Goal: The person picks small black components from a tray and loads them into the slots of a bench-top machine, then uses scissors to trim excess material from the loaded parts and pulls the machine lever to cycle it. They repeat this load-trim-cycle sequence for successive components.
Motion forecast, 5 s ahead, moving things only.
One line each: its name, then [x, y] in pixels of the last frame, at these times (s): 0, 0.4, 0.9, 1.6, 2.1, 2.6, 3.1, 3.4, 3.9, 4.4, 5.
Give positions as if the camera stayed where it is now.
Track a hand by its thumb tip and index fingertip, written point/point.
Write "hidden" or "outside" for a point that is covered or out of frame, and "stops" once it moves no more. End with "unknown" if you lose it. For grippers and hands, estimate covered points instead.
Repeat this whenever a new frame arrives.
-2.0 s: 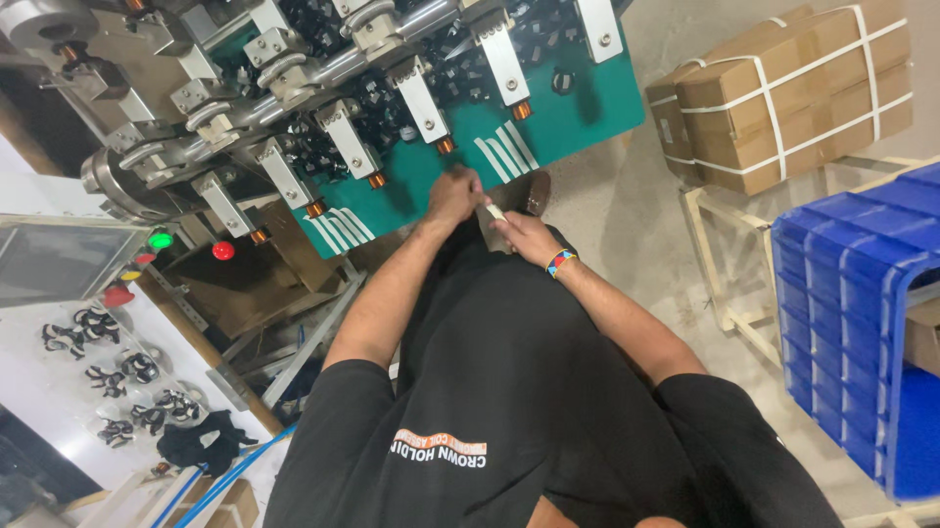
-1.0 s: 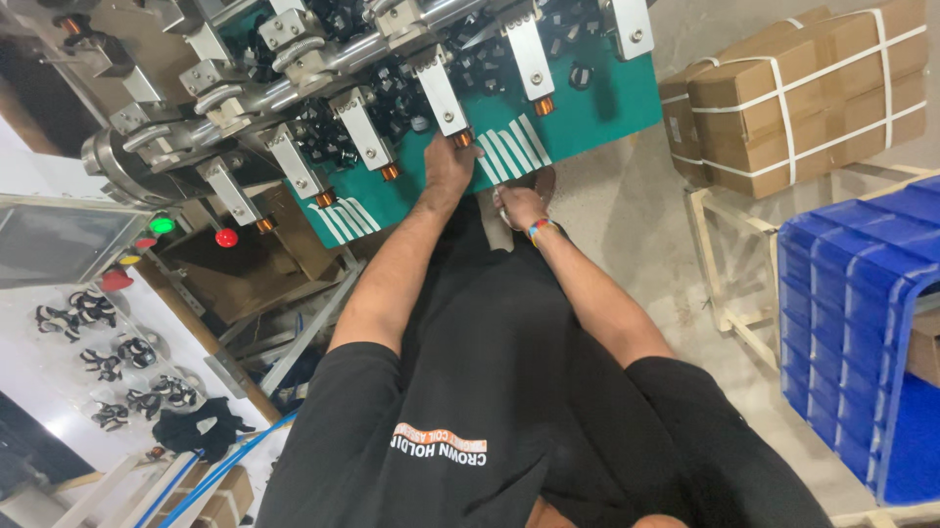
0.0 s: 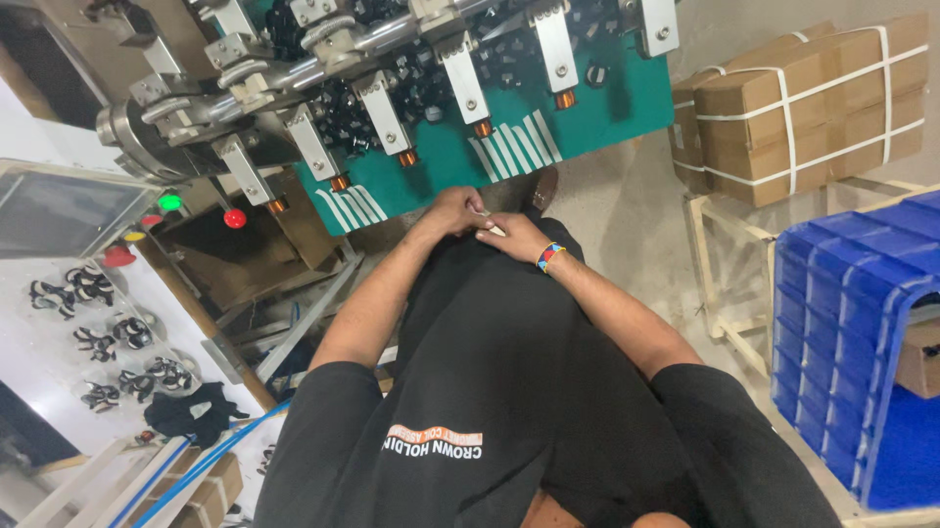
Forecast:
masking tape roll: [493, 229] [491, 202] [484, 221] [478, 226] [466, 234] [453, 217] [454, 213] [433, 239] [444, 228] [438, 228] [426, 246]
white tape strip: hidden hidden [474, 194] [473, 164] stops
white tape strip: hidden hidden hidden [465, 194] [456, 172] stops
left hand: [500, 216]/[483, 196] [476, 137]/[466, 115] [460, 147]/[459, 151] [454, 153]/[447, 148] [468, 215]/[453, 200] [443, 173]/[417, 146] [435, 151]/[425, 130] [451, 226]/[437, 202] [418, 170]/[403, 137] [416, 168]/[404, 159] [409, 182]/[400, 174]
right hand: [461, 228]/[467, 221] [474, 171]/[472, 194] [470, 192]/[460, 215] [463, 197]/[455, 220] [438, 232]/[439, 228] [427, 206]/[434, 216] [435, 194]/[431, 214] [409, 236]/[416, 228] [425, 211]/[439, 219] [424, 201]/[423, 222] [412, 224]/[408, 239]

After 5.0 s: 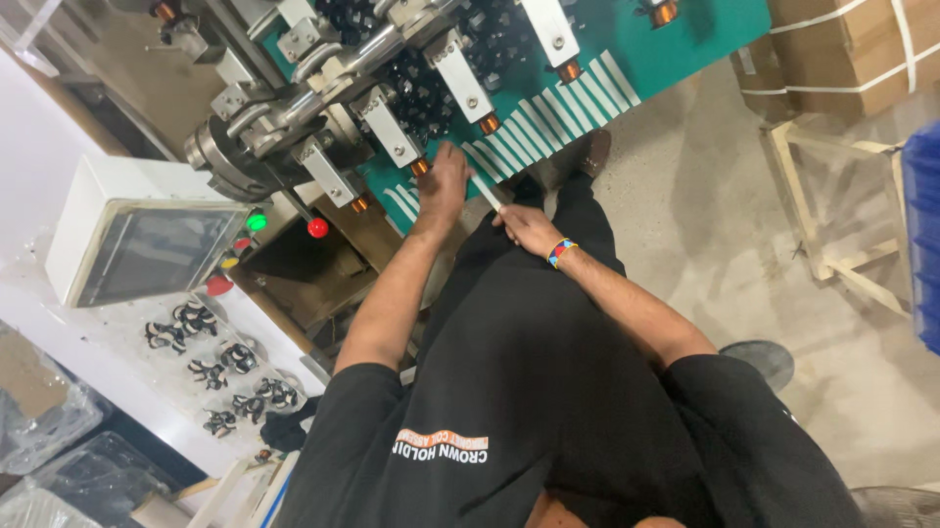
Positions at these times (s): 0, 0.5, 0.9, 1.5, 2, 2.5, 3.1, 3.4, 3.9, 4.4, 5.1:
masking tape roll: [507, 220] [490, 228] [492, 202] [489, 211] [479, 227] [471, 226] [478, 224] [467, 178] [393, 93] stops
copper coil on black bobbin: [568, 70] [568, 70] [568, 70] [568, 70] [568, 70] [568, 70] [568, 70] [568, 70] [568, 70] [561, 50] hidden
white tape strip: [486, 192] [473, 166] [473, 166] [473, 166] [473, 166] [473, 166] hidden hidden hidden hidden hidden
left hand: [478, 156]/[468, 149] [497, 227]/[485, 213] [456, 144]/[447, 134] [449, 141]/[448, 138] [472, 193]/[457, 187] [459, 194]/[430, 168] [441, 175]/[421, 152] [472, 245]/[464, 230] [579, 157]/[595, 120] [632, 34]/[617, 40] [597, 12]/[598, 22]
right hand: [488, 201]/[484, 219] [466, 235]/[469, 225] [465, 182]/[474, 203] [465, 188]/[467, 204] [459, 227]/[461, 237] [442, 234]/[450, 221] [450, 222]/[460, 221] [456, 208]/[448, 191] [498, 144]/[471, 137] [693, 76]/[673, 75] outside/[627, 13]

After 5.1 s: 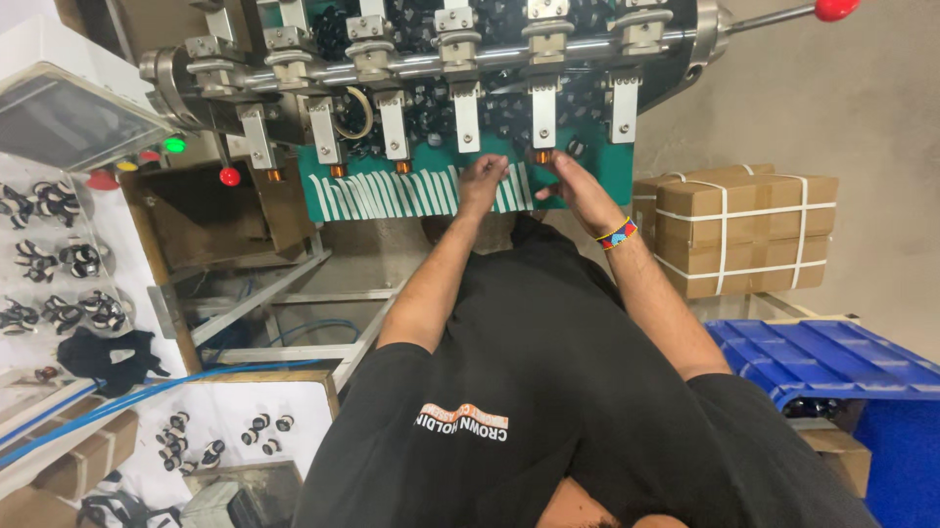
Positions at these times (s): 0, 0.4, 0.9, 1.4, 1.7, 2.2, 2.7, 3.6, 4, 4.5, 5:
copper coil on black bobbin: [543, 155] [539, 161] [477, 258] [477, 237] [483, 195] [510, 203] [517, 198] [464, 209] [431, 235] [501, 193] [470, 202]
white tape strip: [524, 186] [524, 186] [524, 186] [524, 186] [524, 186] [524, 186] [524, 186] [524, 186] [528, 191] [502, 224] [483, 215]
left hand: [514, 141]/[516, 147] [505, 186]/[506, 180] [467, 267]/[485, 250] [473, 226]/[484, 211] [470, 193]/[476, 172] [501, 216]/[502, 193] [499, 209]/[505, 188] [460, 218]/[461, 200] [440, 250]/[430, 225] [499, 224]/[496, 175] [473, 219]/[465, 189]
right hand: [560, 157]/[534, 152] [557, 148]/[535, 158] [507, 242]/[497, 273] [500, 242]/[487, 202] [511, 219]/[500, 226] [535, 231]/[535, 236] [524, 256]/[524, 260] [503, 197]/[505, 191] [534, 161]/[532, 156] [509, 212]/[509, 197] [496, 243]/[493, 243]

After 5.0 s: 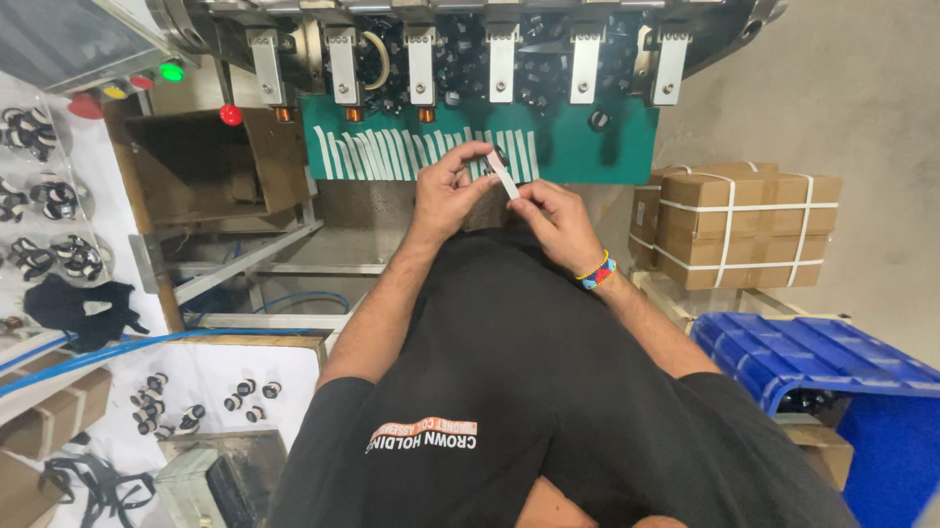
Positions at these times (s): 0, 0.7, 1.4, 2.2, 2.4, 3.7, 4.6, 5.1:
copper coil on black bobbin: [495, 158] [444, 198] [599, 162] [597, 133] stops
copper coil on black bobbin: [426, 114] [426, 114] [417, 108] [411, 166] [431, 202] [458, 173] [444, 188] [452, 183]
white tape strip: [504, 176] [463, 197] hidden hidden hidden hidden hidden hidden
white tape strip: [532, 155] [532, 155] [532, 155] [532, 155] [532, 155] [544, 154] [455, 208] [464, 185]
left hand: [493, 179]/[488, 146] [451, 216]/[452, 143] [429, 99]/[408, 83] [435, 164]/[433, 153] [418, 212]/[426, 183] [458, 187]/[450, 165] [448, 199]/[452, 171] [446, 184]/[465, 173]
right hand: [517, 206]/[513, 206] [471, 192]/[469, 180] [591, 156]/[601, 148] [439, 122]/[432, 143] [452, 180]/[449, 218] [535, 143]/[539, 122] [464, 206]/[478, 190] [472, 181]/[472, 173]

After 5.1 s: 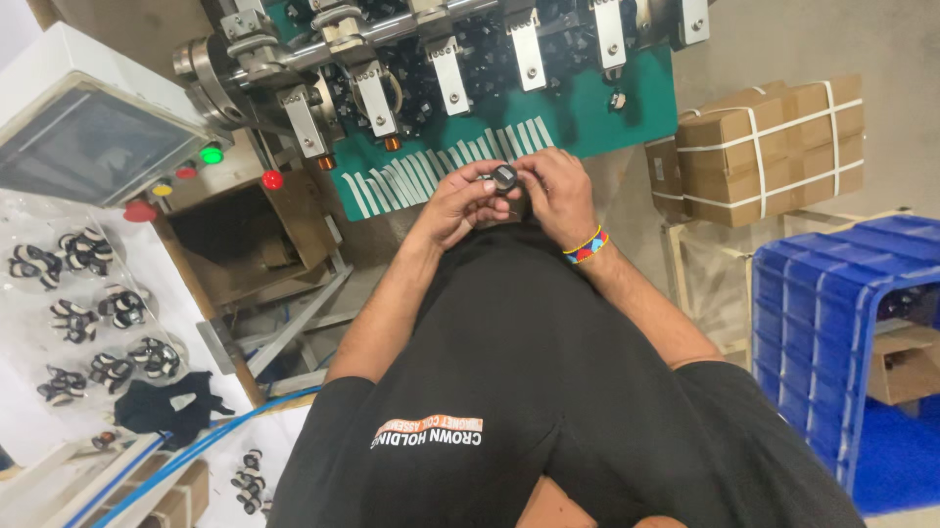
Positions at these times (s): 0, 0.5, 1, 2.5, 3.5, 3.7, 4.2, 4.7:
copper coil on black bobbin: [502, 179] [573, 162] [593, 109] [598, 103] stops
copper coil on black bobbin: [391, 144] [391, 144] [391, 144] [525, 145] [462, 170] [439, 175] [433, 182] [514, 146]
white tape strip: [514, 177] [558, 166] hidden hidden hidden hidden hidden hidden
white tape strip: [535, 136] [535, 136] [535, 136] [535, 136] [535, 136] [535, 136] [509, 155] [530, 174]
left hand: [492, 184]/[505, 168] [555, 175]/[560, 149] [366, 125]/[355, 120] [521, 162]/[515, 139] [464, 185]/[458, 168] [445, 186]/[433, 170] [443, 194]/[416, 154] [513, 181]/[511, 142]
right hand: [522, 171]/[521, 163] [572, 181]/[565, 153] [572, 131]/[583, 106] [531, 192]/[532, 201] [534, 118]/[532, 96] [530, 121]/[524, 95] [508, 162]/[506, 157] [517, 156]/[512, 133]

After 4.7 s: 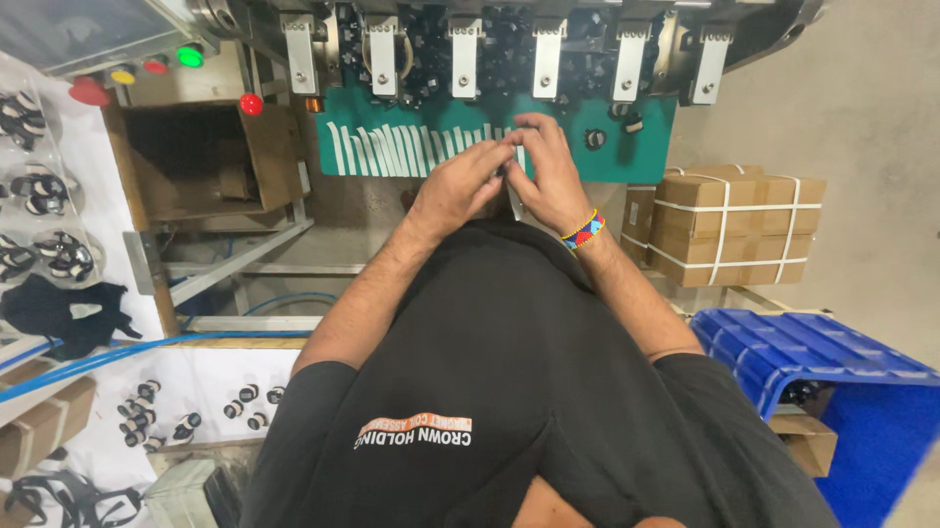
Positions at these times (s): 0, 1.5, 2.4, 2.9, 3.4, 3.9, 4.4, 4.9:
copper coil on black bobbin: [510, 151] [449, 201] [587, 133] [591, 127] stops
copper coil on black bobbin: [313, 104] [313, 104] [302, 104] [318, 114] [347, 107] hidden hidden hidden
white tape strip: [517, 183] [457, 202] hidden hidden hidden hidden hidden hidden
left hand: [499, 184]/[507, 146] [459, 210]/[451, 154] [320, 80]/[266, 55] [317, 107]/[331, 115] [370, 93]/[353, 107] [513, 123]/[491, 62] [487, 85]/[497, 40] [490, 90]/[503, 47]
right hand: [510, 162]/[511, 138] [458, 224]/[453, 193] [576, 144]/[583, 126] [515, 213]/[521, 201] [502, 242]/[510, 235] [536, 242]/[542, 238] [597, 266]/[595, 265] [611, 256]/[609, 256]

